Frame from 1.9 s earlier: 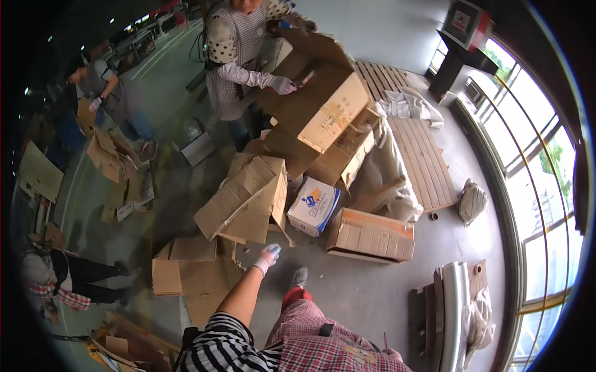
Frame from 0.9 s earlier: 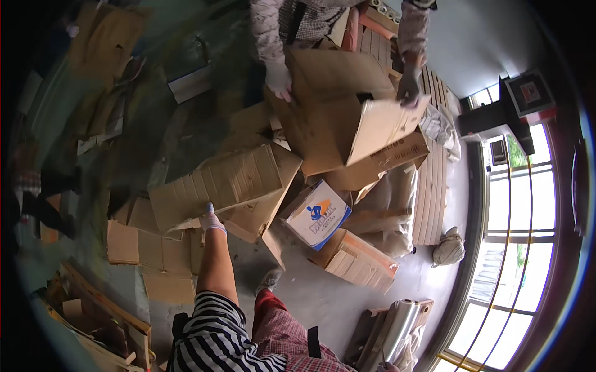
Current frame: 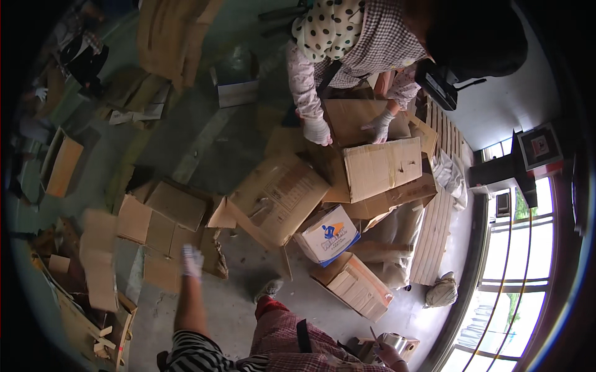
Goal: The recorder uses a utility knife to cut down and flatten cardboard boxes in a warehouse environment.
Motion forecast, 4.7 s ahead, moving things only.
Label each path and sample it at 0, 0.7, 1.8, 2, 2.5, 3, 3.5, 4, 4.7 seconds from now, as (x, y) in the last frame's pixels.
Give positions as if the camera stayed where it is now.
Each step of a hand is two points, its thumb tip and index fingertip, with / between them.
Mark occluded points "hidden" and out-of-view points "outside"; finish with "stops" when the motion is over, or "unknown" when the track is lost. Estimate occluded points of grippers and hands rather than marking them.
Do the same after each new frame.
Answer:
long-bladed utility knife: (376, 339) outside (425, 349) (432, 343) (400, 319) (433, 297) (423, 283) (429, 297) (429, 287)
large brown taped cardboard box: (277, 200) (273, 200) (412, 271) (391, 277) (392, 262) (372, 259) (370, 277) (386, 279) (360, 271)
left hand: (192, 246)/(193, 246) (270, 216)/(267, 212) (386, 322)/(386, 302) (363, 286)/(361, 281) (392, 281)/(381, 268) (353, 291)/(345, 281) (335, 294)/(317, 295) (353, 286)/(337, 284) (366, 275)/(353, 273)
right hand: (375, 352)/(376, 351) outside (430, 344)/(428, 340) (443, 332)/(437, 328) (400, 326)/(398, 316) (429, 296)/(430, 292) (420, 280)/(419, 273) (426, 291)/(423, 288) (429, 285)/(426, 286)

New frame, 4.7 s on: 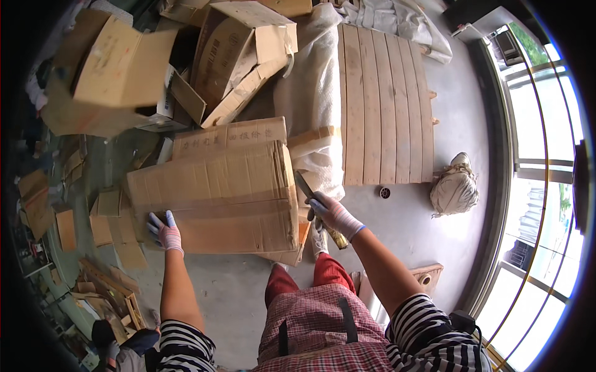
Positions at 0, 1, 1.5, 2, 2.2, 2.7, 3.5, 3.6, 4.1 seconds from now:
long-bladed utility knife: (319, 206) (316, 169) (305, 165) (299, 167) (301, 162) (306, 180) (291, 173) (292, 171) (299, 194)
right hand: (311, 203)/(308, 204) (316, 172)/(323, 178) (309, 166)/(314, 170) (303, 167)/(304, 171) (307, 166)/(309, 164) (297, 177)/(296, 186) (288, 176)/(292, 179) (292, 175)/(296, 178) (302, 204)/(308, 200)

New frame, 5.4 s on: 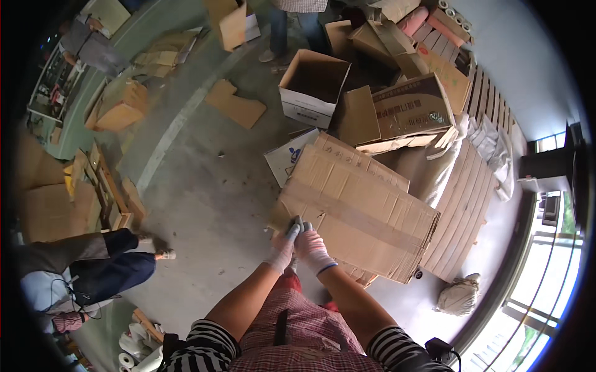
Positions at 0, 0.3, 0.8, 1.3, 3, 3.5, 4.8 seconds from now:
long-bladed utility knife: (296, 232) (265, 225) (271, 180) (267, 164) (266, 188) (331, 215) (325, 207)
large brown taped cardboard box: (356, 212) (342, 203) (340, 200) (341, 202) (330, 179) (350, 204) (328, 199)
left hand: (295, 226)/(299, 220) (266, 212)/(271, 214) (273, 181)/(268, 180) (276, 165)/(275, 163) (267, 182)/(273, 187) (286, 218)/(277, 200) (290, 204)/(277, 200)
right hand: (300, 240)/(300, 222) (301, 234)/(306, 212) (301, 230)/(307, 214) (300, 227)/(310, 216) (271, 225)/(288, 206) (325, 232)/(332, 224) (325, 213)/(325, 203)

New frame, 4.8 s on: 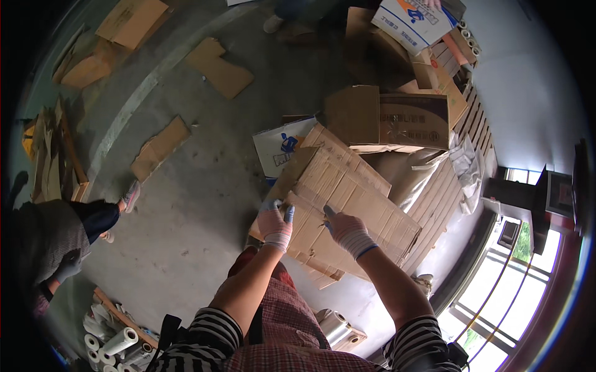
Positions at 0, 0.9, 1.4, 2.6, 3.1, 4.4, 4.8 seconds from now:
long-bladed utility knife: (330, 218) (361, 231) (434, 284) (377, 242) (395, 247) outside outside
large brown taped cardboard box: (337, 212) (334, 213) (360, 223) (357, 225) (366, 244) outside outside
left hand: (292, 208)/(278, 202) (291, 207)/(278, 201) (283, 198)/(269, 194) (310, 245)/(305, 208) (336, 267)/(335, 264) (277, 350)/(274, 341) outside
right hand: (330, 225)/(330, 214) (363, 237)/(355, 225) (436, 289)/(437, 284) (370, 255)/(375, 237) (383, 268)/(386, 249) outside outside

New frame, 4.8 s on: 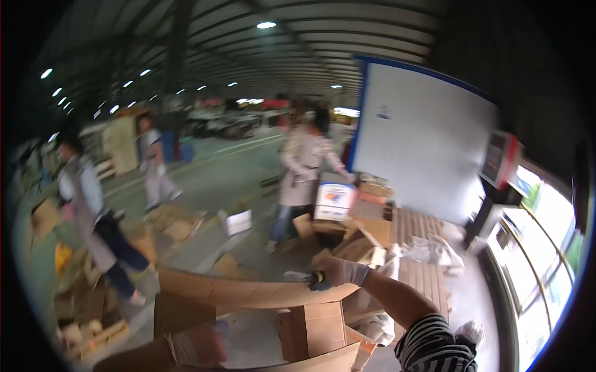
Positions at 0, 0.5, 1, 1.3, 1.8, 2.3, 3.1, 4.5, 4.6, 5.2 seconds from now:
long-bladed utility knife: (312, 276) (126, 285) (60, 253) (42, 243) (73, 295) (61, 221) (59, 229) hidden hidden hidden
large brown taped cardboard box: (256, 321) (131, 352) (72, 330) (58, 311) (51, 290) (34, 246) (63, 275) (74, 292) stops
left hand: (215, 358)/(213, 354) outside unknown
right hand: (317, 290)/(310, 275) (130, 286)/(122, 281) (64, 253)/(60, 249) (45, 241)/(41, 238) (72, 287)/(72, 291) (61, 220)/(60, 219) (59, 235)/(61, 231) (107, 301)/(112, 302) (96, 302)/(100, 302) (119, 342)/(122, 344)

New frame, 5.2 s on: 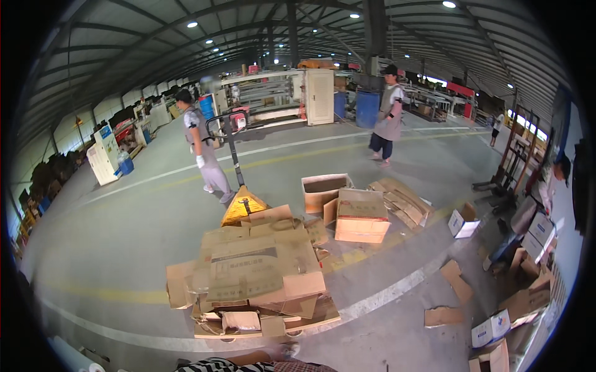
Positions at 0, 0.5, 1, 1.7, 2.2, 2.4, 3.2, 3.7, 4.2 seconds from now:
left hand: (292, 358)/(293, 348) (327, 356)/(326, 348) (343, 347)/(343, 341) outside/(416, 369) (477, 371)/(473, 367) (512, 366)/(510, 363) outside unknown

